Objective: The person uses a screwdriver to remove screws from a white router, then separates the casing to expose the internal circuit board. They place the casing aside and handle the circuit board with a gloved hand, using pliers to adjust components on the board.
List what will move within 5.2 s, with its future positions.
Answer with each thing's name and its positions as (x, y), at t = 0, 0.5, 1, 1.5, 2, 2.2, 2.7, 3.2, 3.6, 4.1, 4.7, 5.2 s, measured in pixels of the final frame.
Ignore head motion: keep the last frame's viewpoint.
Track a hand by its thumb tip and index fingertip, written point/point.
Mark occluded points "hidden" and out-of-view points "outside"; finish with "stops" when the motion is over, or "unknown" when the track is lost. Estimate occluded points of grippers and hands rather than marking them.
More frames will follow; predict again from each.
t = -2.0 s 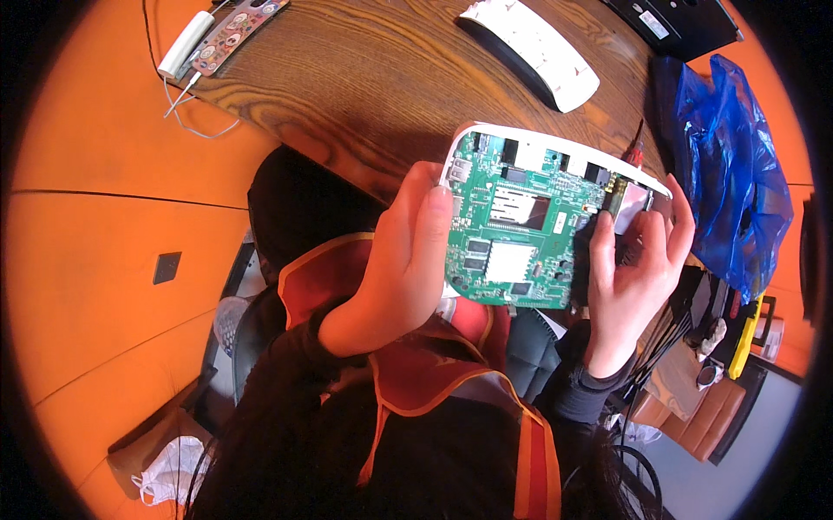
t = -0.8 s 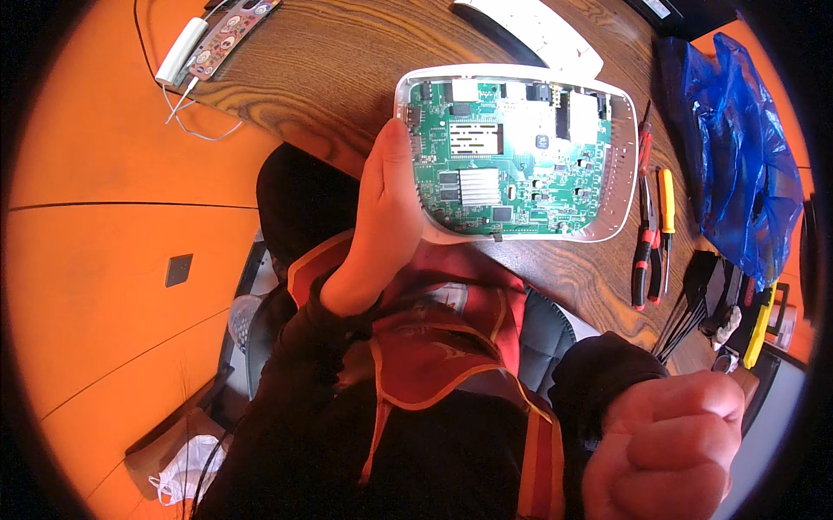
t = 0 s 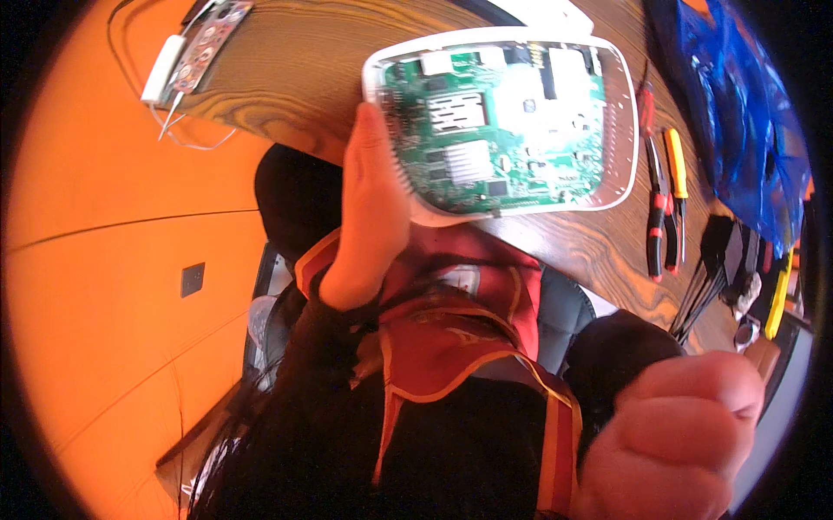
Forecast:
green circuit board: (497, 127) (499, 142) (508, 138) (511, 132) (513, 136) (514, 133) (515, 130) (514, 131) (515, 132) (516, 131) (516, 143) (511, 150)
white vented router casing: (502, 125) (504, 139) (515, 139) (519, 131) (519, 132) (521, 130) (521, 128) (522, 129) (524, 130) (524, 129) (524, 140) (518, 146)
left hand: (370, 99)/(436, 90) (348, 118)/(401, 93) (413, 137)/(416, 88) (457, 165)/(433, 99) (473, 179)/(437, 91) (469, 185)/(434, 96) (468, 177)/(424, 97) (470, 181)/(418, 92) (465, 191)/(408, 86) (472, 182)/(415, 91) (470, 191)/(475, 141) (470, 202)/(481, 152)
right hand: (568, 488)/(618, 485) (644, 185)/(673, 145) (592, 181)/(617, 160) (592, 166)/(614, 145) (619, 166)/(614, 146) (620, 168)/(619, 146) (616, 170)/(621, 144) (612, 170)/(618, 147) (609, 168)/(618, 145) (610, 168)/(619, 146) (614, 172)/(615, 164) (614, 169)/(617, 157)

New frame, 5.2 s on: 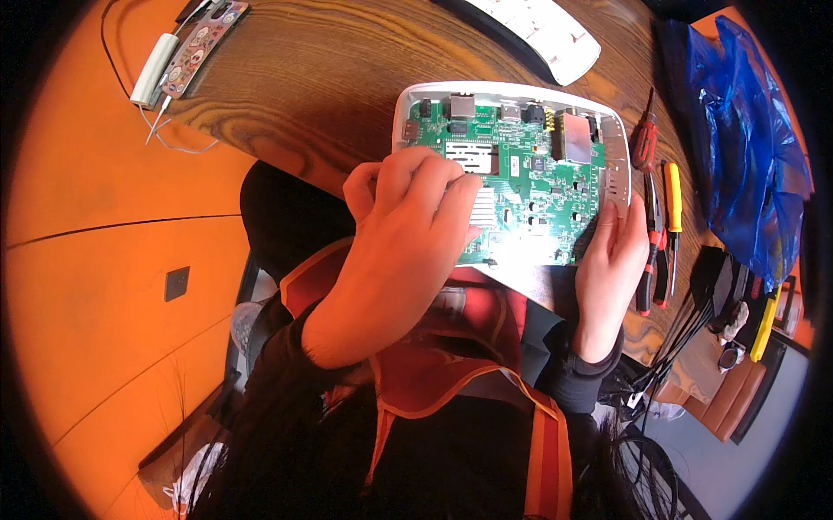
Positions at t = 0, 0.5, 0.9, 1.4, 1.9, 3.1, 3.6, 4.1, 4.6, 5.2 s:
green circuit board: (506, 181) (501, 186) (499, 193) (504, 200) (520, 209) (560, 234) (497, 279) (514, 274) (590, 267) (582, 264)
white vented router casing: (513, 173) (505, 180) (496, 189) (506, 198) (516, 208) (540, 233) (492, 265) (503, 260) (483, 200) (455, 75)
left hand: (461, 234)/(476, 185) (460, 235)/(472, 183) (456, 236)/(464, 189) (458, 233)/(463, 190) (393, 143)/(406, 104) (430, 181)/(453, 140) (458, 177)/(493, 166) (466, 157)/(500, 157) (418, 129)/(456, 122) (395, 74)/(396, 65)
right hand: (611, 203)/(614, 190) (608, 201)/(617, 171) (620, 193)/(609, 172) (531, 287)/(535, 265) (555, 275)/(566, 263) (628, 281)/(634, 293) (569, 346)/(562, 356) (588, 343)/(592, 357) (660, 315)/(676, 314) (638, 302)/(649, 304)

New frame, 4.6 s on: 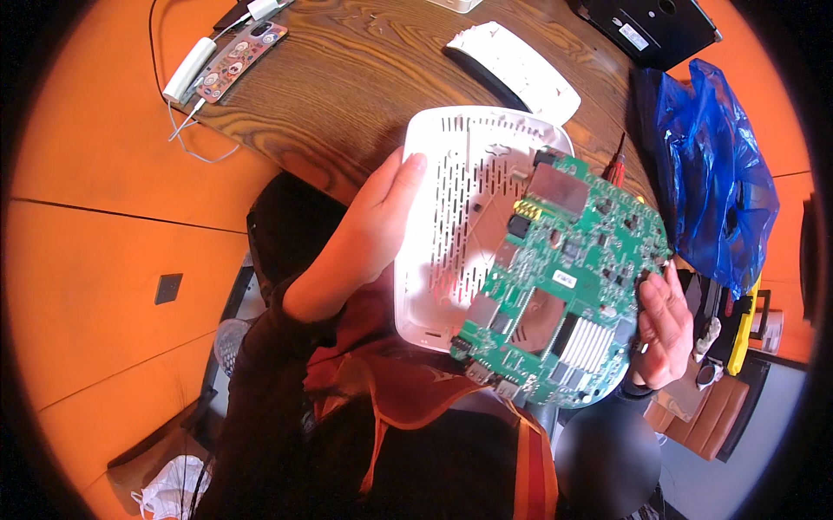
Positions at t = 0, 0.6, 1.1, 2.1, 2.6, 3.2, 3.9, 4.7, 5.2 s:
green circuit board: (562, 277) (563, 280) (538, 264) (537, 266) (533, 271) (524, 276) (533, 263) (525, 238) (529, 235)
white vented router casing: (475, 224) (456, 122) (531, 86) stops
left hand: (428, 162)/(457, 159) (411, 116)/(409, 107) (382, 46)/(388, 31) (352, 53)/(358, 48) (466, 79)/(469, 72) outside (404, 45)/(414, 35) (533, 120)/(562, 92) unknown
right hand: (626, 315)/(638, 308) (608, 313)/(618, 313) (573, 304)/(580, 290) (566, 320)/(571, 320) (563, 320)/(568, 318) (563, 329)/(566, 319) (564, 329)/(566, 322) (561, 291)/(560, 277) outside/(702, 508)

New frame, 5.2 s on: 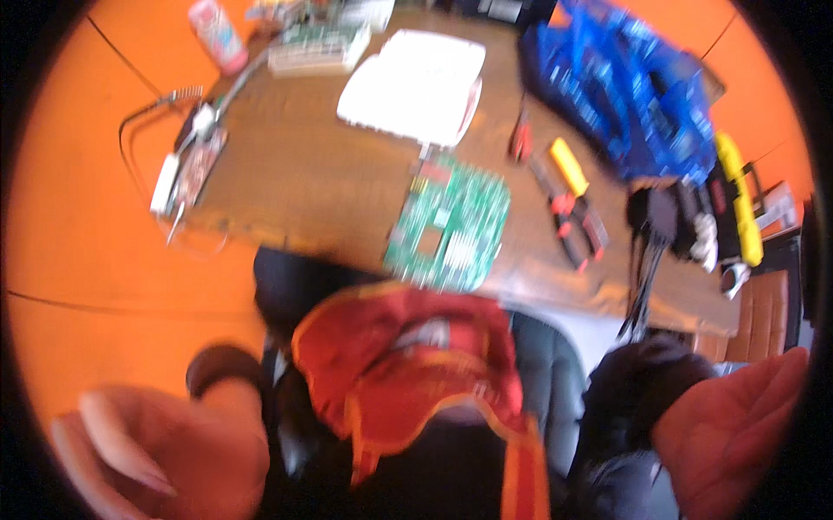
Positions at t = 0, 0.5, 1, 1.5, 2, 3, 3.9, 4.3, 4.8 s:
white work glove with blue cuff: (704, 242) (704, 242) (704, 242) (704, 242) (704, 242) (704, 242) (704, 242) (701, 239) (720, 285)
right hand: (730, 457)/(744, 410) (716, 493)/(743, 445) (716, 502)/(741, 465) unknown

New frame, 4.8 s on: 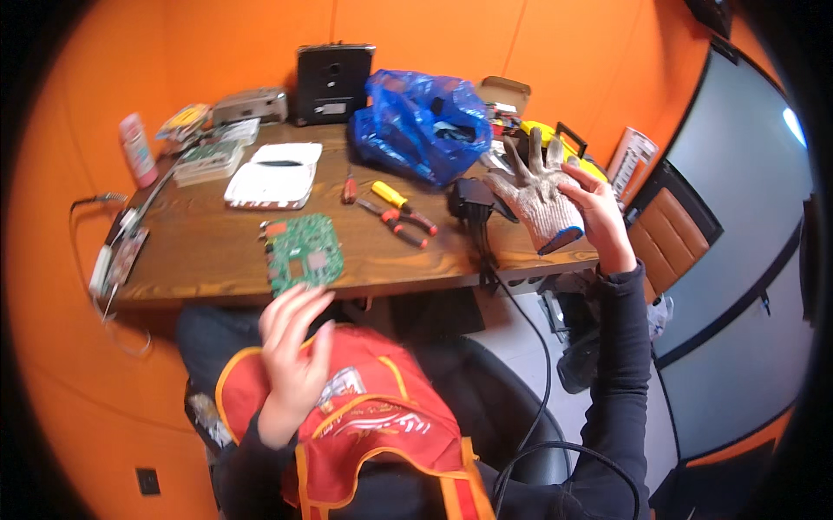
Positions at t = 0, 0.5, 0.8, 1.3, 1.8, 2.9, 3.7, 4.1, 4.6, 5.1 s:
white work glove with blue cuff: (539, 195) (414, 248) (402, 300) (461, 139) (411, 191) stops
left hand: (327, 327)/(327, 304) (428, 294)/(401, 253) (372, 289)/(376, 268) (242, 409)/(240, 397) (228, 451)/(221, 431) (230, 369)/(262, 344) (244, 354)/(274, 329) (235, 310)/(247, 265) (220, 237)/(206, 209) (225, 255)/(215, 222)
right hand: (560, 186)/(558, 165) (472, 246)/(444, 220) (421, 285)/(409, 278) (500, 166)/(488, 141) (539, 390)/(528, 399) (401, 412)/(400, 407) (398, 373)/(398, 372) (421, 366)/(420, 365) (409, 372)/(407, 367) (407, 375)/(404, 365)

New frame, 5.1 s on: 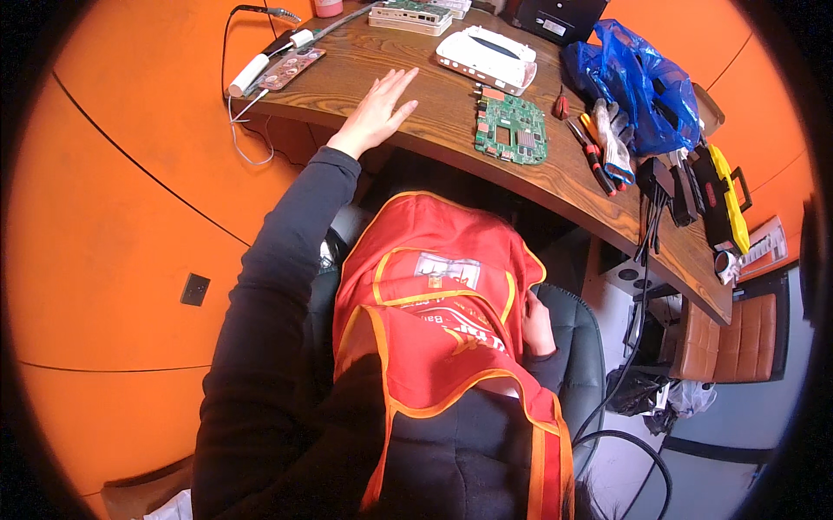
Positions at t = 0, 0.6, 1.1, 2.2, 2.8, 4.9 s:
white work glove with blue cuff: (614, 140) (614, 140) (614, 140) (602, 134) (609, 133) (597, 77)
left hand: (415, 103)/(415, 69) (402, 102)/(399, 68) (415, 122)/(411, 84) (571, 189)/(586, 172) (591, 168)/(603, 169) (494, 18)/(490, 18)
right hand: (518, 298)/(519, 289) (522, 283)/(519, 273) (554, 210)/(550, 185) (587, 162)/(593, 155) (588, 175)/(597, 161) (445, 71)/(432, 57)

